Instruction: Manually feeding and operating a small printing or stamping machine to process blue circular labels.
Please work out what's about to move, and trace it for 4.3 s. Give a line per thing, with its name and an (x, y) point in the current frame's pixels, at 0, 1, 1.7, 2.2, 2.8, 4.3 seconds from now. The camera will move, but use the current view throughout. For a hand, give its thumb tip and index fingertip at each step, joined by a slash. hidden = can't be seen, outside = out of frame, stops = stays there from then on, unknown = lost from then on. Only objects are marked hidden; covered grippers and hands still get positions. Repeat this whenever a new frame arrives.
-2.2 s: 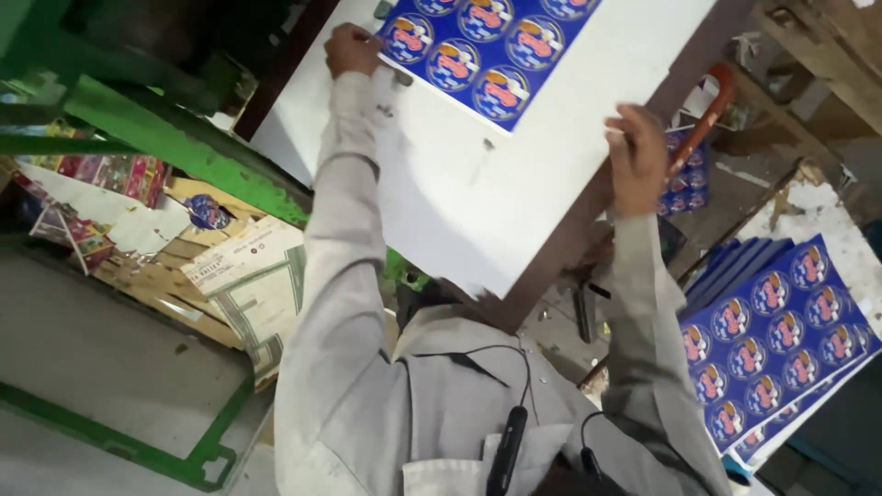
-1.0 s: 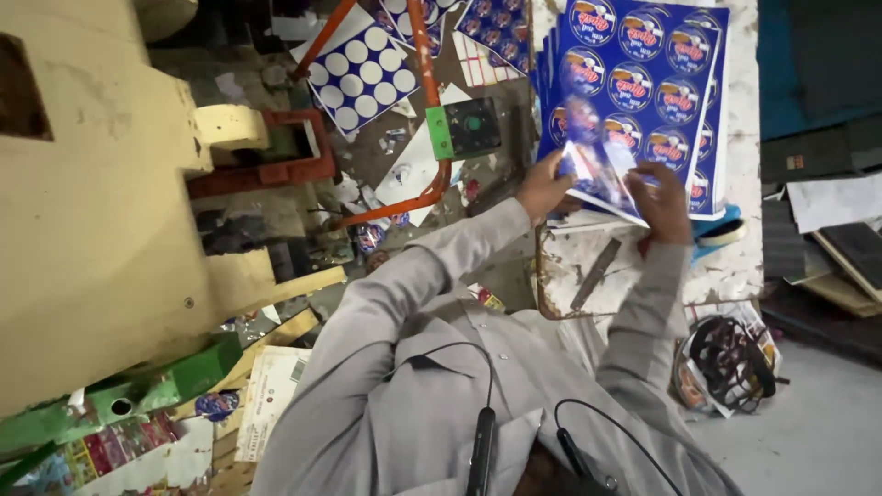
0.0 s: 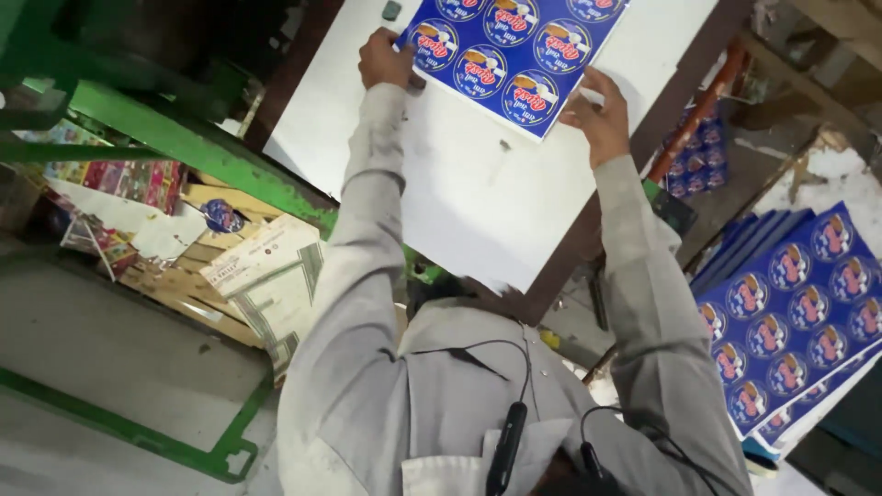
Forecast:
blue label sheet: (513, 30) hidden hidden (484, 49) hidden hidden
blue label sheet: (788, 317) (842, 343) outside (620, 106) (442, 24) (442, 24)
blue label sheet: hidden hidden hidden (852, 353) (852, 353) (850, 320)
left hand: (412, 45)/(399, 39) (672, 226)/(674, 229) (814, 338)/(820, 320) (501, 126)/(491, 93) (363, 49)/(335, 29) (730, 313)/(751, 299)
right hand: (575, 94)/(589, 69) (736, 330)/(746, 335) (847, 369)/(851, 356) (681, 176)/(681, 155) (681, 208)/(688, 188) (808, 374)/(824, 355)

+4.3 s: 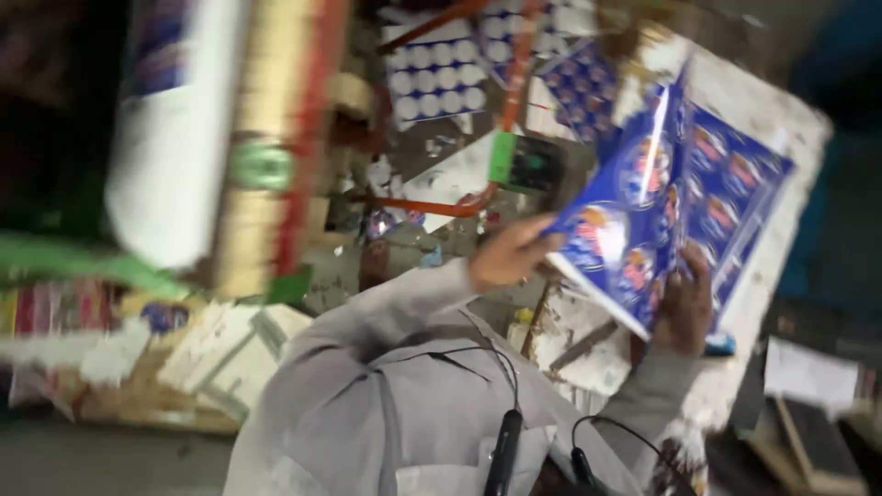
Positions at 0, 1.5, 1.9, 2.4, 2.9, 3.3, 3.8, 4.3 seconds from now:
blue label sheet: (634, 214) hidden hidden (238, 50) hidden hidden hidden hidden
blue label sheet: (724, 200) (698, 242) (708, 195) (578, 132) (297, 37) (230, 44) hidden hidden
blue label sheet: hidden hidden hidden (677, 247) (677, 247) (677, 247) (698, 239) (714, 221)
left hand: (559, 241)/(577, 221) (459, 188)/(473, 180) (644, 246)/(646, 234) (451, 212)/(460, 179) (217, 92)/(201, 92) (146, 66)/(111, 48) (386, 170)/(397, 162) (651, 268)/(656, 249)
right hand: (671, 274)/(680, 252) (608, 264)/(623, 264) (670, 233)/(675, 230) (592, 237)/(590, 215) (374, 83)/(375, 58) (544, 183)/(555, 171) (609, 269)/(620, 273) (695, 283)/(695, 281)

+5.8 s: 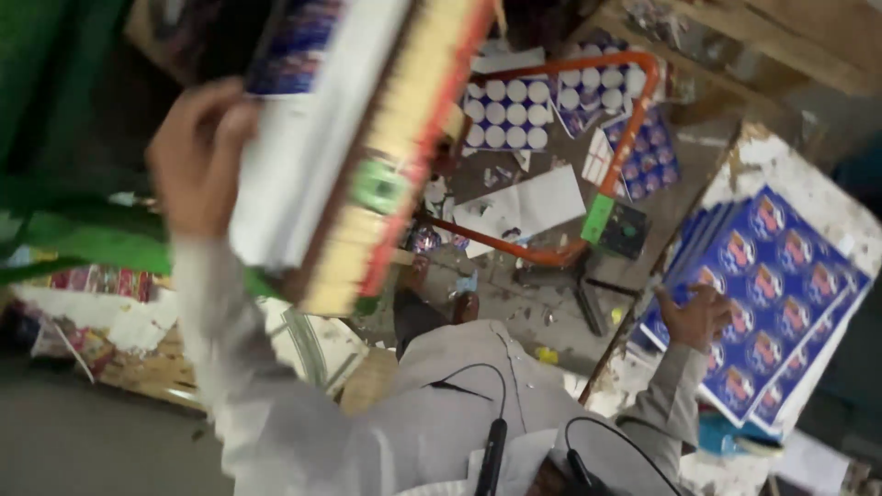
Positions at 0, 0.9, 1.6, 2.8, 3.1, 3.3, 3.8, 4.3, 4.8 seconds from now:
blue label sheet: (755, 296) (812, 289) (497, 100) hidden hidden hidden (430, 85) hidden hidden
blue label sheet: hidden hidden (755, 305) (766, 310) (794, 318) (798, 308) (616, 151) (440, 52) (340, 56)
left hand: (244, 116)/(238, 102) (718, 316)/(724, 297) (370, 129)/(373, 126) (566, 235)/(571, 227) (712, 350)/(708, 344) (724, 345)/(730, 334) (473, 215)/(486, 189) (336, 95)/(322, 91) (301, 180)/(296, 158)
right hand: (655, 287)/(687, 285) (742, 320)/(747, 318) (575, 156)/(557, 143) (665, 314)/(681, 317) (718, 331)/(722, 328) (749, 367)/(754, 363) (667, 238)/(656, 209) (534, 133)/(533, 112) (666, 304)/(691, 309)

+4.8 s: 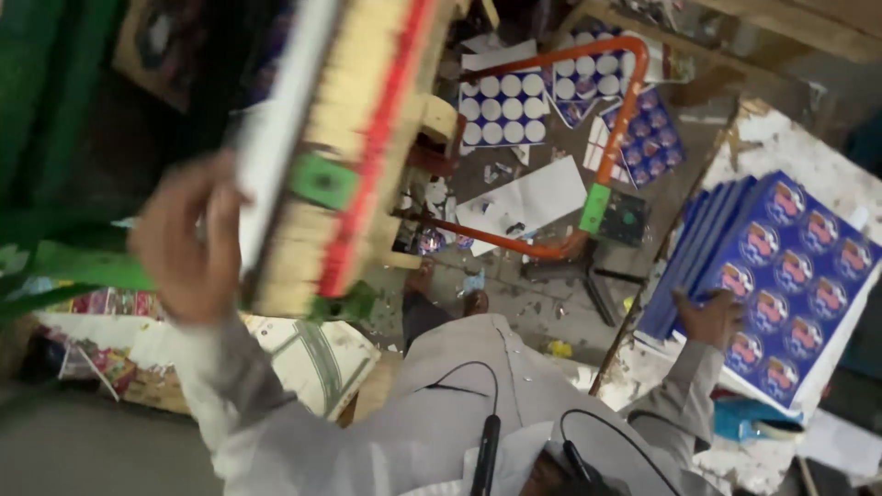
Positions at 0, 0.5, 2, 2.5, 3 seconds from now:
blue label sheet: (783, 287) (764, 289) (747, 281) (749, 240) (745, 254)
left hand: (245, 176)/(241, 158) (652, 283)/(659, 285) (675, 286)/(672, 284) (669, 260)/(670, 253) (680, 241)/(680, 239)
right hand: (673, 290)/(703, 293) (703, 307)/(712, 304) unknown

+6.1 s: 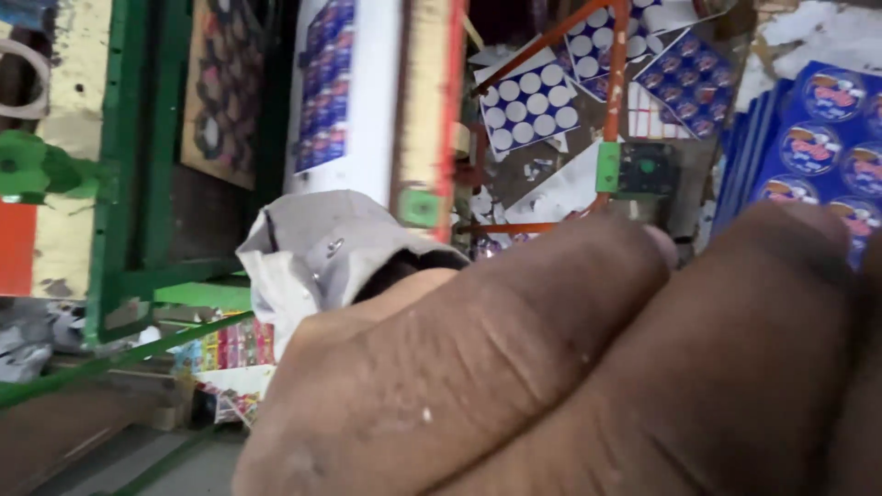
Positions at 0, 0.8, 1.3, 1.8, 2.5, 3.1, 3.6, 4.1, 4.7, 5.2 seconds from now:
blue label sheet: (834, 152) (834, 152) outside outside (487, 124) (349, 130) (349, 130) (349, 130) (349, 130) hidden
blue label sheet: hidden hidden hidden hidden (788, 254) (788, 254) (788, 254) outside (614, 142) (414, 116)
left hand: (420, 114)/(413, 83) (549, 380)/(473, 251) (513, 270)/(515, 260) (753, 230)/(754, 234) (422, 176)/(426, 165) (334, 159)/(323, 153) (477, 210)/(482, 201) (776, 224)/(775, 205) (510, 201)/(515, 182) (369, 153)/(359, 155)

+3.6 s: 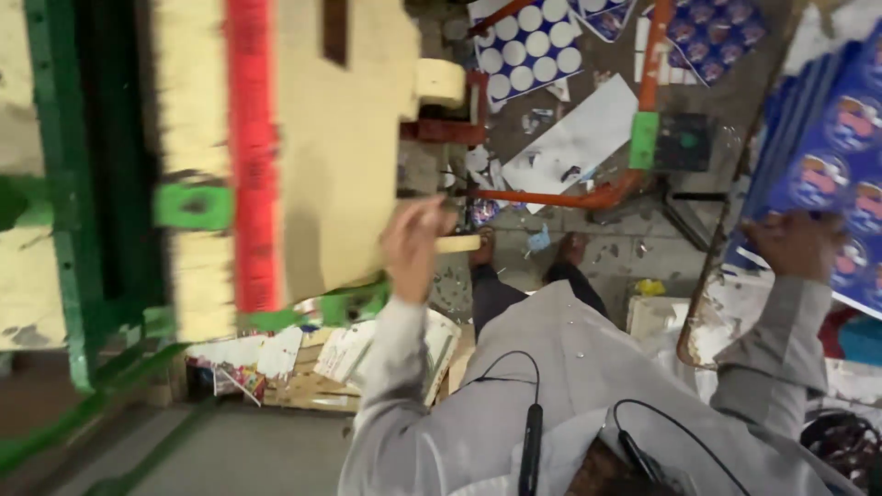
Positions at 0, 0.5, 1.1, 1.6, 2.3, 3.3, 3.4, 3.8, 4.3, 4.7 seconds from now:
blue label sheet: (843, 172) (823, 146) (606, 122) (393, 77) hidden hidden hidden hidden hidden hidden
blue label sheet: hidden hidden (810, 228) (810, 228) (833, 192) (644, 154) (541, 143) (379, 96) (350, 113) hidden
left hand: (435, 220)/(441, 210) (736, 218)/(736, 197) (470, 217)/(475, 193) (314, 134)/(302, 136) (337, 310)/(349, 306) (521, 274)/(531, 238) (434, 256)/(415, 206) (293, 132)/(288, 135) (278, 153)/(268, 155) (346, 317)/(352, 312)
right hand: (750, 225)/(775, 228) (796, 217)/(794, 209) (671, 211)/(671, 177) (462, 97)/(461, 67) (727, 240)/(753, 239) (681, 235)/(672, 204) (622, 211)/(618, 172) (423, 83)/(418, 63) (608, 164)/(611, 145) (725, 234)/(759, 233)

